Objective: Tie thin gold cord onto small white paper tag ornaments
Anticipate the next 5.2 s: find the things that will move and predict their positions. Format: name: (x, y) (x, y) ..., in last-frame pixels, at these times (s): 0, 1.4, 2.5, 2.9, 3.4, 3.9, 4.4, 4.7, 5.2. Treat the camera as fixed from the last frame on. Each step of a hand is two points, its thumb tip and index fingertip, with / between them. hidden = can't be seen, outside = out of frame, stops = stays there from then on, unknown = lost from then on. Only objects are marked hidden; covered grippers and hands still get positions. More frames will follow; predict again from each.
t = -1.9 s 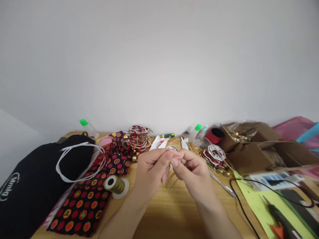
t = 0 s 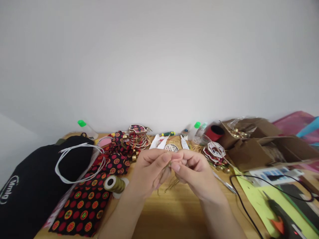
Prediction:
thin gold cord: (170, 167) (170, 164) (173, 165) (171, 157) (166, 154) (161, 159) (170, 159) (171, 156) (171, 152)
left hand: (169, 154)/(182, 160) (171, 150)/(175, 157) (173, 153)/(175, 168) (165, 148)/(167, 160) (161, 143)/(165, 151) (166, 143)/(168, 149) (171, 149)/(170, 163) (171, 152)/(172, 164) (170, 154)/(170, 169)
right hand: (172, 163)/(174, 168) (170, 160)/(173, 168) (173, 157)/(172, 163) (174, 154)/(172, 162) (172, 159)/(172, 168) (162, 178)/(163, 188) (180, 145)/(170, 143) (176, 144)/(168, 148) (171, 151)/(172, 153)

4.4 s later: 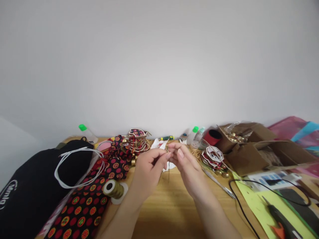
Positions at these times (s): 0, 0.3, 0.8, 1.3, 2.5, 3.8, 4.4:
thin gold cord: (168, 163) (169, 159) (170, 156) (175, 160) (176, 160) (174, 157) (171, 158)
left hand: (169, 153)/(169, 166) (169, 155)/(170, 167) (168, 157)/(168, 172) (172, 160)/(172, 172) (175, 163)/(177, 171) (169, 159)/(174, 163) (170, 158)/(175, 161)
right hand: (178, 149)/(169, 147) (174, 148)/(166, 152) (169, 154)/(171, 156) (175, 153)/(175, 160) (180, 151)/(181, 159) (176, 152)/(173, 156) (171, 154)/(170, 155)

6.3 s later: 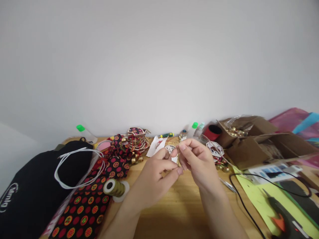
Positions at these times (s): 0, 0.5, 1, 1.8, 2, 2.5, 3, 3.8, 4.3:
thin gold cord: (179, 160) (173, 161) (169, 170) (164, 169) (163, 166) (163, 165) (163, 166) (165, 167) (174, 163)
left hand: (180, 167)/(178, 182) (163, 148)/(171, 149) (169, 153)/(176, 170) (166, 150)/(174, 157) (167, 149)/(172, 156) (167, 151)/(172, 159) (167, 152)/(170, 159) (164, 152)/(174, 159) (173, 157)/(178, 160)
right hand: (179, 143)/(179, 151) (173, 150)/(175, 160) (166, 160)/(166, 169) (163, 161)/(164, 168) (163, 162)/(165, 168) (163, 163)/(166, 169) (164, 164)/(167, 170) (166, 166)/(169, 172) (172, 159)/(170, 163)

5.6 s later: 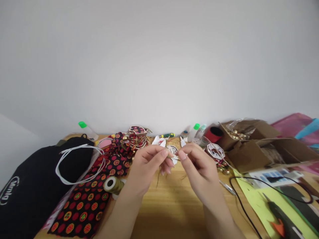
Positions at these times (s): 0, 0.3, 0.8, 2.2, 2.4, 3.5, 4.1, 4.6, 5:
thin gold cord: (173, 156) (170, 157) (162, 163) (170, 159) (172, 159) (175, 156) (178, 158) (178, 157) (178, 154)
left hand: (171, 149)/(172, 157) (169, 149)/(171, 154) (167, 148)/(170, 153) (172, 154)/(172, 171) (172, 155)/(172, 171) (175, 157)/(177, 170) (177, 159)/(179, 170) (176, 160)/(181, 169) (172, 157)/(176, 166)
right hand: (180, 152)/(178, 162) (179, 160)/(183, 177) (164, 179)/(168, 193) (218, 143)/(220, 129) (192, 144)/(178, 141) (175, 152)/(168, 154) (179, 151)/(169, 155) (180, 149)/(169, 154) (186, 146)/(174, 149)

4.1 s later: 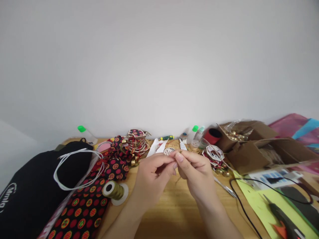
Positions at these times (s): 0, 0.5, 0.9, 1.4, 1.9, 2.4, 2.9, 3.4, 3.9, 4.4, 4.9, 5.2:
thin gold cord: (175, 161) (176, 160) (176, 157) (172, 156) (172, 156) (176, 159) (183, 164) (170, 161) (168, 172) (164, 170) stops
left hand: (175, 161)/(178, 173) (174, 163)/(179, 172) (170, 160)/(174, 169) (168, 159)/(172, 169) (171, 155)/(171, 167) (176, 159)/(170, 173) (179, 166)/(176, 177) (167, 151)/(173, 155) (169, 154)/(172, 177) (165, 154)/(174, 162) (166, 153)/(172, 161) (167, 154)/(174, 163)
right hand: (176, 154)/(166, 158) (177, 152)/(167, 157) (184, 149)/(172, 152) (171, 159)/(169, 154) (175, 156)/(170, 159) (177, 150)/(178, 157) (186, 143)/(186, 153) (171, 154)/(173, 162) (166, 163)/(166, 172) (165, 164)/(165, 174) (163, 167)/(164, 175) (164, 167)/(164, 175)

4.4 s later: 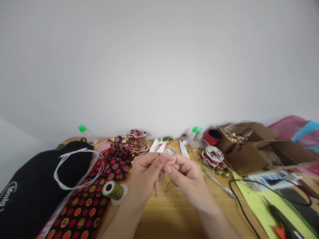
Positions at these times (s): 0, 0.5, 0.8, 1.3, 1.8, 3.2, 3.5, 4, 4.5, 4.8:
thin gold cord: (164, 170) (164, 168) (164, 168) (167, 164) (172, 159) (166, 158) (164, 159) (163, 159) (169, 157) (168, 154)
left hand: (165, 154)/(174, 162) (166, 153)/(172, 161) (167, 154)/(174, 163) (166, 151)/(176, 156) (173, 156)/(179, 156) (166, 149)/(166, 153) (169, 149)/(168, 155) (168, 150)/(165, 154) (169, 155)/(173, 161) (167, 155)/(172, 160)
right hand: (165, 164)/(165, 173) (163, 167)/(163, 174) (164, 167)/(164, 175) (168, 162)/(170, 172) (172, 158)/(171, 162) (172, 161)/(171, 170) (167, 172)/(165, 182) (165, 168)/(164, 172) (171, 153)/(165, 155) (167, 154)/(161, 155)

